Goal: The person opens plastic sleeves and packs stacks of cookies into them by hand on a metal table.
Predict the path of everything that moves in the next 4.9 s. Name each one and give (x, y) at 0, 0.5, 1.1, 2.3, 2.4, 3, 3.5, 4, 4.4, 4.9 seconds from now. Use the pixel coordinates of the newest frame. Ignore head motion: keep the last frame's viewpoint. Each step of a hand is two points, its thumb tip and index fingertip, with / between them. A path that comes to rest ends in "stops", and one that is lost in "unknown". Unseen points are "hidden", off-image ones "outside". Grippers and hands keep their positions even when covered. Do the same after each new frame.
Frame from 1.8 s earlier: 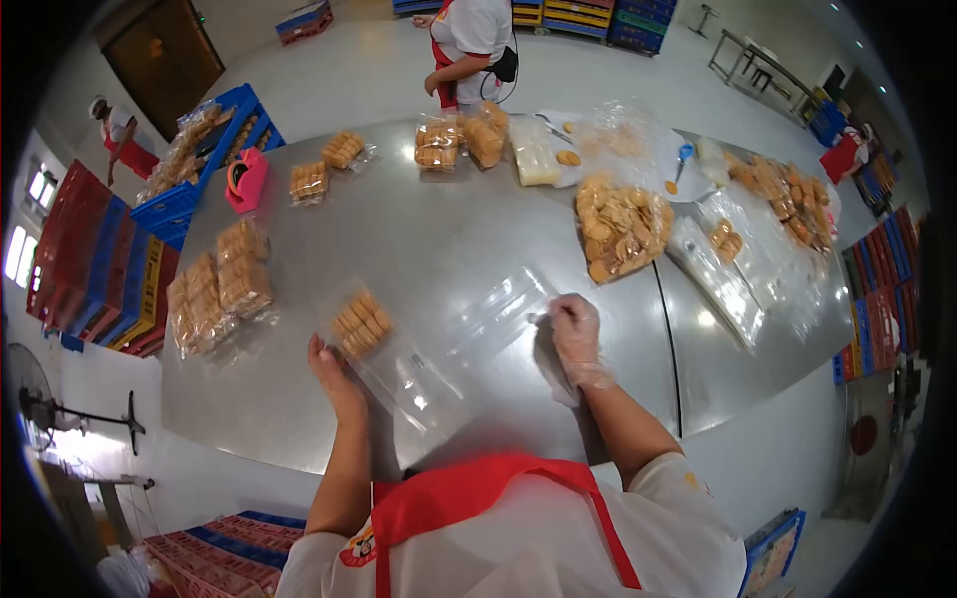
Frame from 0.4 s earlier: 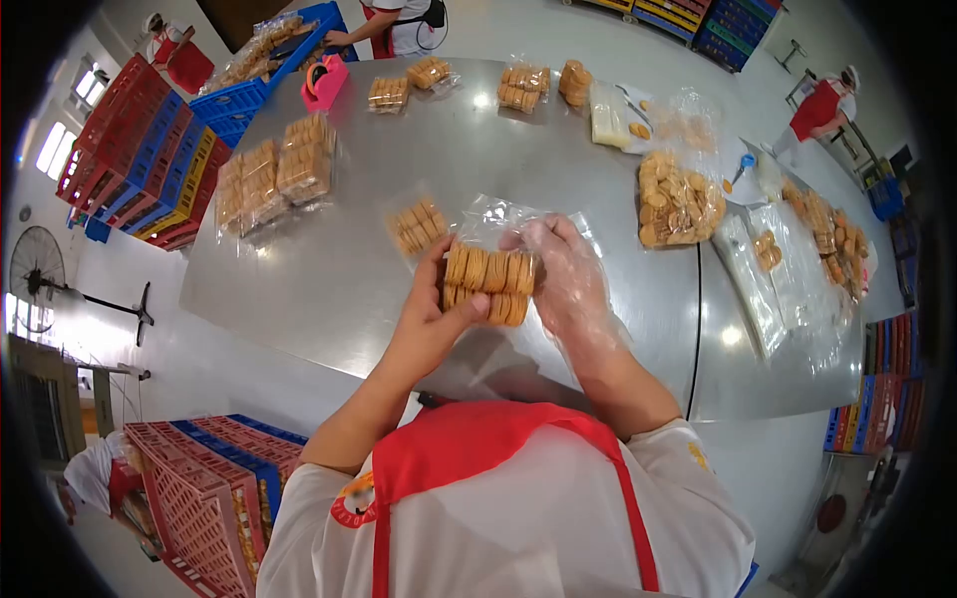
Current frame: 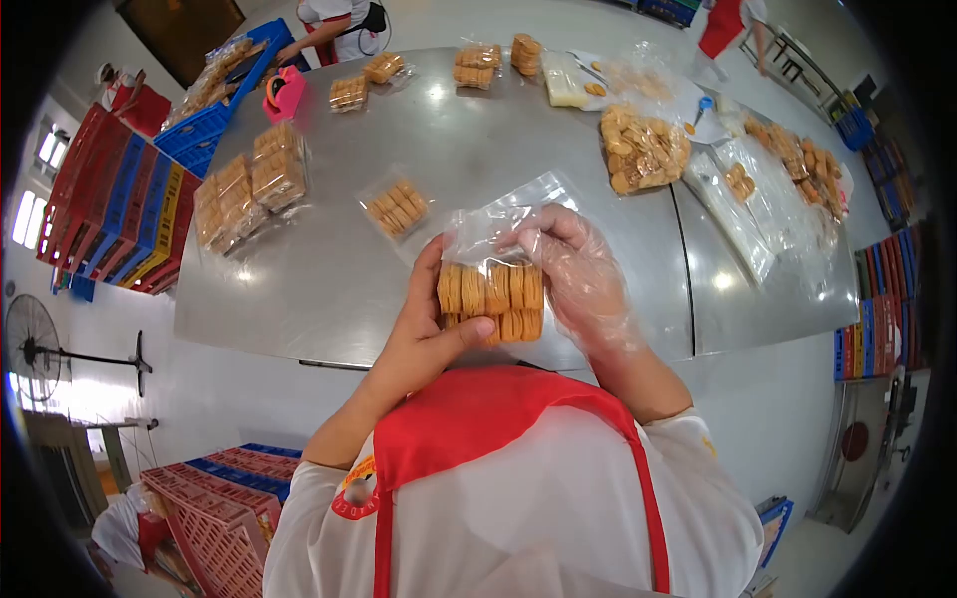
clear-wrapped pack of round cookies: (490, 299) (500, 344) (480, 350) (482, 359) (481, 357) (478, 366) (483, 366) (471, 355) (532, 311) (564, 309)
left hand: (484, 312)/(450, 234) (451, 290)/(445, 279) (446, 301)/(444, 305) (465, 322)/(462, 318) (458, 322)/(461, 315) (441, 345)/(457, 333) (455, 362)/(466, 344) (465, 320)/(478, 319) (485, 329)/(478, 260) (528, 351)/(530, 281)
right hand: (526, 235)/(514, 233) (519, 268)/(517, 271) (499, 296)/(495, 305) (486, 315)/(486, 322) (486, 315)/(485, 321) (493, 342)/(481, 337) (506, 344)/(491, 342) (476, 377)/(469, 315) (553, 303)/(518, 267) (597, 315)/(565, 273)

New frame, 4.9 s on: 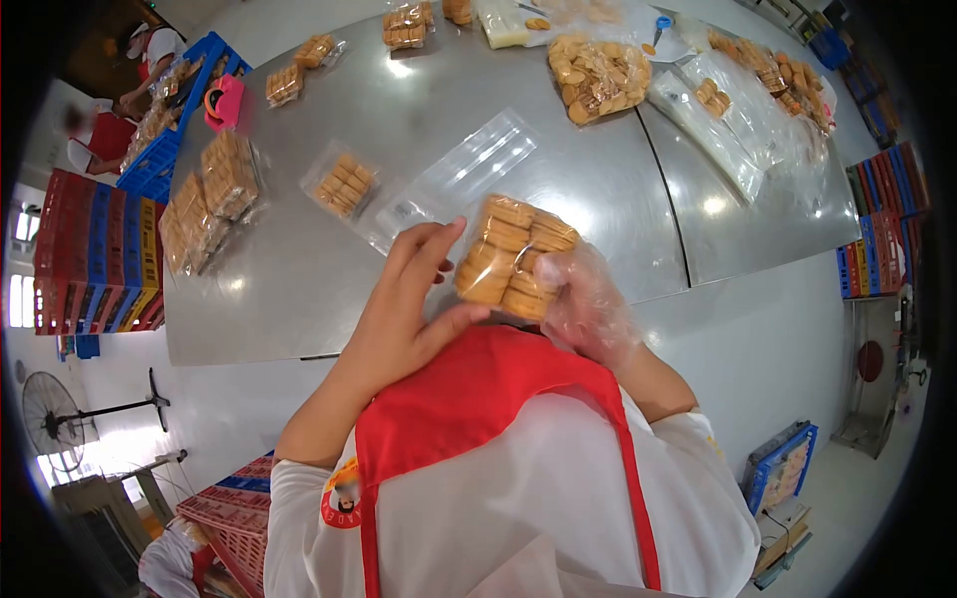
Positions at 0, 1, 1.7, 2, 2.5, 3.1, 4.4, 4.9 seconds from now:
clear-wrapped pack of round cookies: (516, 259) (522, 157) (436, 160) (399, 173) (380, 199) (327, 199) (302, 210) hidden
long clear plastic sleeve: (372, 211) (422, 207) (403, 181) (397, 185) (404, 206) (371, 218) (350, 232) (364, 226)
clear-wrapped pack of round cookies: (342, 184) (342, 184) (342, 184) (366, 187) (371, 197) (330, 183) (311, 203) (320, 203)
left hand: (479, 314)/(464, 235) (395, 192)/(425, 153) (455, 218)/(459, 168) (460, 227)/(466, 178) (487, 262)/(488, 201) (478, 288)/(478, 221) (308, 226)/(293, 219) (372, 44)/(343, 33)
right hand: (546, 261)/(507, 218) (499, 178)/(505, 130) (453, 188)/(444, 175) (430, 204)/(424, 188) (414, 217)/(406, 200) (370, 189)/(364, 196) (337, 248)/(335, 253) (547, 242)/(541, 241)

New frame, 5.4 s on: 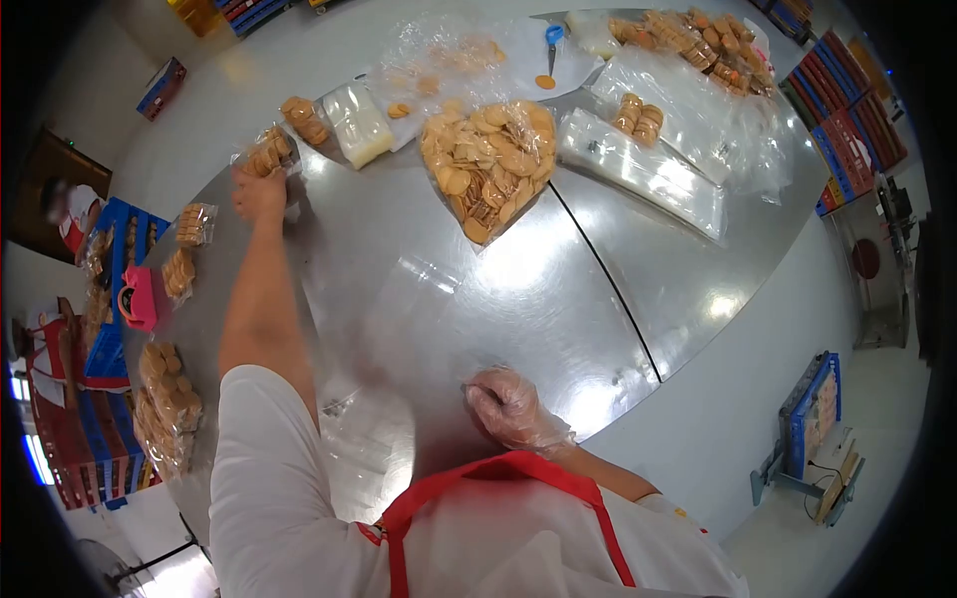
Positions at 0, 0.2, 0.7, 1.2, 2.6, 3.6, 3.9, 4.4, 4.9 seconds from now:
clear-wrapped pack of round cookies: (262, 158) (258, 164) (347, 456) (377, 561) (402, 566) (412, 571) (410, 570) (410, 555) (407, 556)
left hand: (286, 169)/(232, 172) (276, 176)/(230, 178) (350, 527)/(290, 403) outside/(351, 529) (358, 550)/(363, 546) (374, 570)/(379, 558) (389, 583)/(384, 565) (382, 558)/(376, 540) (384, 550)/(388, 538)
right hand: (476, 390)/(470, 386) (475, 390)/(471, 387) (458, 407)/(452, 400) (383, 569)/(342, 531) (379, 555)/(379, 554) (413, 567)/(397, 562) (415, 569)/(395, 564) (404, 556)/(391, 542) (421, 563)/(401, 544)

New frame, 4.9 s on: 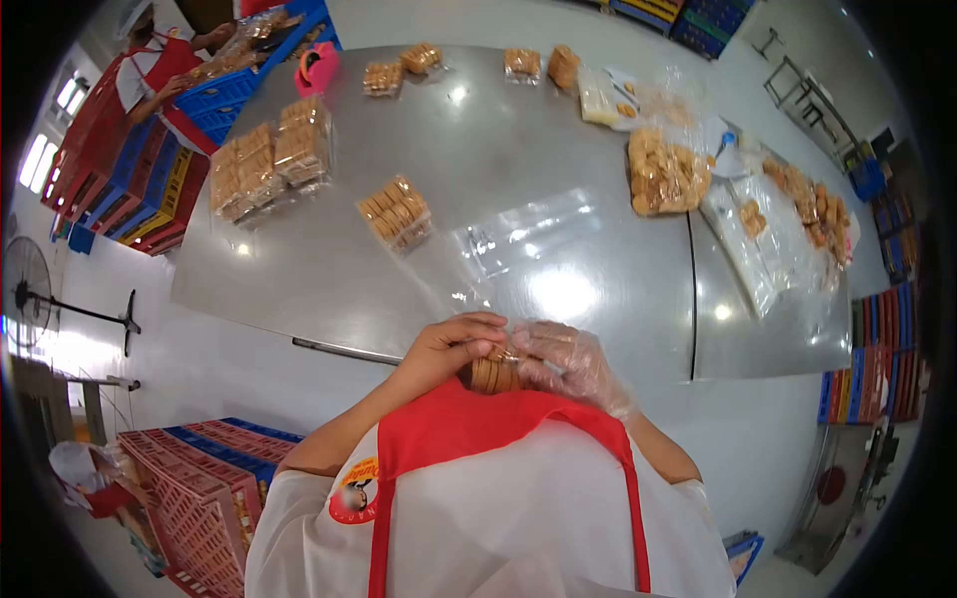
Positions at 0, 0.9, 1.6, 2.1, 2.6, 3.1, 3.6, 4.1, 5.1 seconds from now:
clear-wrapped pack of round cookies: (495, 369) (598, 330) (598, 338) (684, 312) (706, 337) (642, 319) (588, 302) (376, 224) (409, 142)
long clear plastic sleeve: (423, 254) (423, 254) (422, 252) (435, 229) (445, 233) (489, 272) (483, 251) (417, 232) (411, 142)
clear-wrapped pack of round cookies: (390, 206) (390, 206) (390, 206) (390, 206) (410, 218) (439, 237) (438, 208) (402, 173) (393, 93)
left hand: (488, 347)/(501, 337) (519, 360)/(541, 319) (471, 326)/(469, 319) (451, 278)/(483, 244) (501, 278)/(527, 229) (548, 329)/(558, 288) (535, 327)/(529, 313) (447, 283)/(460, 280) unknown
right hand: (520, 373)/(518, 343) (601, 296)/(544, 238) (594, 323)/(582, 293) (599, 292)/(599, 231) (518, 294)/(524, 246) (503, 304)/(496, 277) (502, 234)/(475, 228) (406, 240)/(392, 215) (498, 322)/(491, 323)

